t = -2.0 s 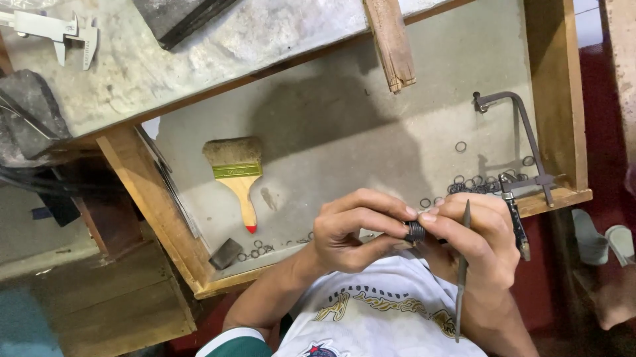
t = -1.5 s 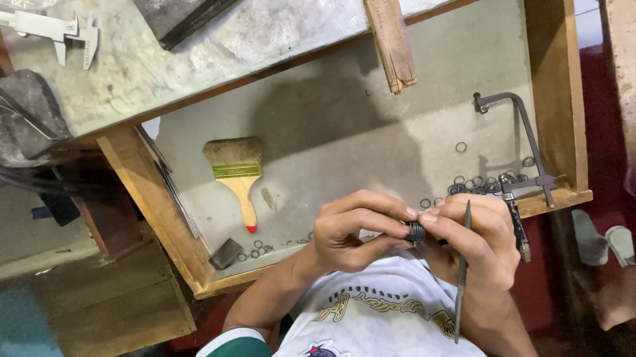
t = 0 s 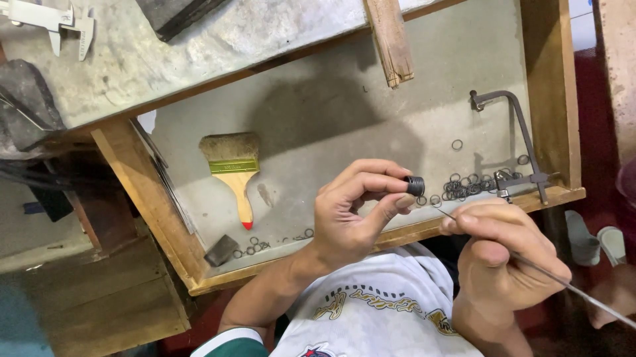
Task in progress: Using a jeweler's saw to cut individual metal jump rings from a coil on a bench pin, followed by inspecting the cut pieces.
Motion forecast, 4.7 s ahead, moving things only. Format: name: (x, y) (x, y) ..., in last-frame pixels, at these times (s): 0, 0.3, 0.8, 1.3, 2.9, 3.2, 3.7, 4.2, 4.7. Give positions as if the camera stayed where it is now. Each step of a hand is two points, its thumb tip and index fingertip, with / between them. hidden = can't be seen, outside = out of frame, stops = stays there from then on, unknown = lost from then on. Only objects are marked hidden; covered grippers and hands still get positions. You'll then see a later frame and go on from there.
dark wire coil: (414, 185) (417, 187) (419, 187) (420, 188) (399, 186) (411, 207) (408, 243) stops
slim metal file: (542, 271) (527, 283) (508, 281) (505, 279) hidden hidden hidden hidden hidden
left hand: (408, 198)/(409, 189) (410, 201)/(408, 190) (411, 200)/(410, 189) (411, 201)/(409, 190) (392, 196)/(391, 188) (400, 212)/(399, 206) (392, 237)/(400, 235) (392, 239)/(399, 238) (390, 241)/(398, 239)
right hand: (483, 248)/(461, 222) (449, 223)/(449, 217) (438, 219)/(444, 212) (437, 218)/(440, 212) unknown

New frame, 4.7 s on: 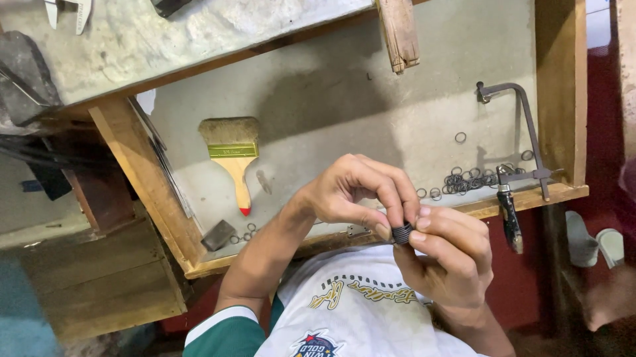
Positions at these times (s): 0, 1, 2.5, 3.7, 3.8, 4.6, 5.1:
dark wire coil: (402, 234) (401, 232) (410, 210) (405, 216) (411, 210) (415, 198) (435, 168)
small dark wire ring section: hidden hidden hidden hidden hidden (408, 181) outside
left hand: (388, 228)/(396, 227) (388, 226)/(395, 224) (403, 212)/(412, 205) (398, 216)/(406, 211) (404, 212)/(412, 207) (402, 181)/(407, 173) (328, 21)/(320, 6)
right hand: (398, 238)/(421, 239) (398, 236)/(419, 237) (391, 205)/(423, 207) (390, 213)/(419, 216) (391, 205)/(423, 209) (400, 193)/(430, 192) (434, 177)/(447, 165)

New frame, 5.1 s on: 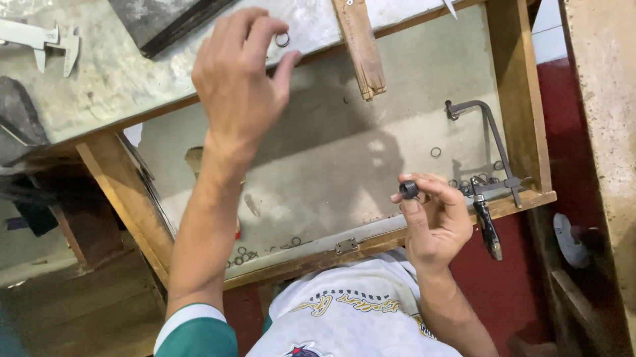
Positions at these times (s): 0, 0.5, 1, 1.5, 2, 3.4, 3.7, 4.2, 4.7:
dark wire coil: (408, 188) (384, 148) (370, 111) stops
jeweler's saw: (498, 167) (498, 167) (498, 167) (498, 167) (498, 167) (498, 167) (496, 168) (499, 175) (431, 156)
left hand: (300, 60)/(290, 49) (381, 143)/(383, 132) (364, 108)/(369, 106) (364, 111)/(368, 106) (365, 103)/(370, 100) (363, 105)/(370, 102) (362, 111)/(368, 109) (360, 107)/(372, 101) (360, 107)/(371, 101)
right hand: (409, 197)/(420, 185) (384, 155)/(400, 136) (369, 114)/(378, 104) (367, 105)/(378, 99) (364, 104)/(377, 97) (404, 144)/(422, 133) (470, 195)/(486, 184) (470, 204)/(487, 196) (401, 169)/(408, 144)

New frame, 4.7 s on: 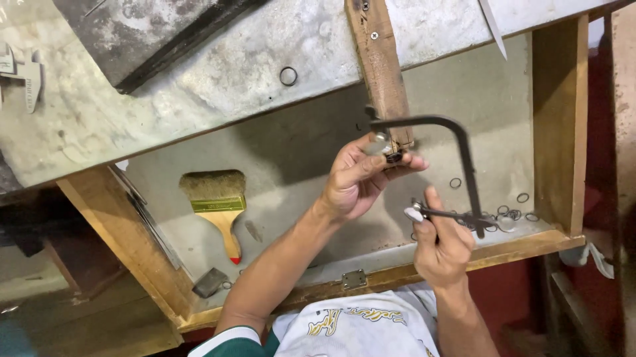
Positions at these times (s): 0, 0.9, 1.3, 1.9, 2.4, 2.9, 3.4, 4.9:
jeweler's saw: (452, 188) (430, 169) (438, 176) (401, 178) (402, 180) (407, 178) (403, 154) (404, 160)
right hand: (425, 221)/(434, 192) (424, 192)/(421, 167) (416, 202)/(416, 175) (401, 213)/(402, 193) (404, 231)/(415, 203) (407, 237)/(416, 204) (407, 224)/(412, 196) (408, 214)/(409, 186)

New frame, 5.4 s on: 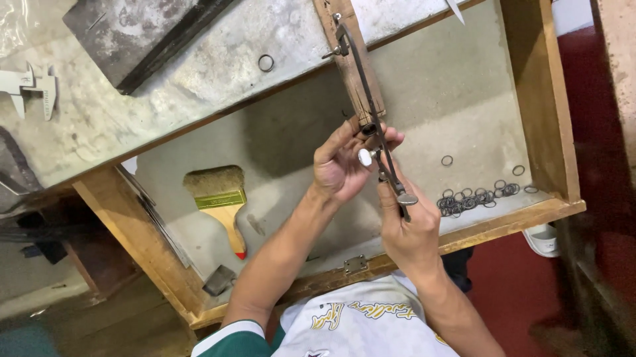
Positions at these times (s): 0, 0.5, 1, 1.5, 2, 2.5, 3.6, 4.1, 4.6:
dark wire coil: (369, 130) (369, 128) (370, 128) (372, 147) (387, 184) (376, 200) (416, 241) (421, 234) (425, 228)
jeweler's saw: (378, 129) (386, 162) (379, 133) (387, 177) (386, 208) (354, 223) (504, 180) (507, 187) (507, 187)
small dark wire ring section: (265, 62) (265, 62) (265, 62) (265, 62) (265, 62) (265, 62) (265, 62) (265, 62) (269, 81)
left hand: (350, 123)/(372, 118) (361, 130)/(378, 123) (360, 129)/(380, 124) (364, 138)/(374, 120) (370, 185)/(380, 186) (362, 201)/(374, 203) (398, 240)/(403, 233) (380, 195)/(375, 172) (275, 100)/(274, 96)
right hand: (381, 179)/(380, 153) (392, 211)/(396, 182) (385, 195)/(389, 165) (392, 227)/(401, 199) (391, 242)/(398, 228) (392, 244)/(392, 236) (491, 215)/(503, 203) (437, 220)/(438, 218) (435, 233)/(436, 230)

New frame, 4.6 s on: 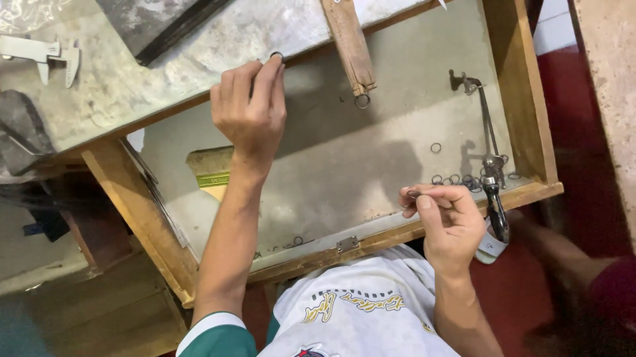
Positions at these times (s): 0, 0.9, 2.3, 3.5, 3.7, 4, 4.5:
dark wire coil: (414, 194) (415, 226) (415, 239) (414, 234) (422, 230) (386, 186) (344, 173)
small dark wire ring section: (276, 58) (416, 226) (415, 241) (415, 236) (415, 228) (387, 188) (347, 173)
left hand: (282, 68)/(282, 63) (410, 234)/(411, 222) (410, 246)/(412, 241) (409, 243)/(410, 234) (406, 234)/(409, 226) (382, 194)/(384, 191) (342, 179)/(346, 174)
right hand: (424, 198)/(424, 196) (405, 226)/(419, 213) (409, 240)/(414, 229) (419, 236)/(415, 218) (427, 223)/(428, 213) (439, 183)/(449, 155) (362, 107)/(379, 97)

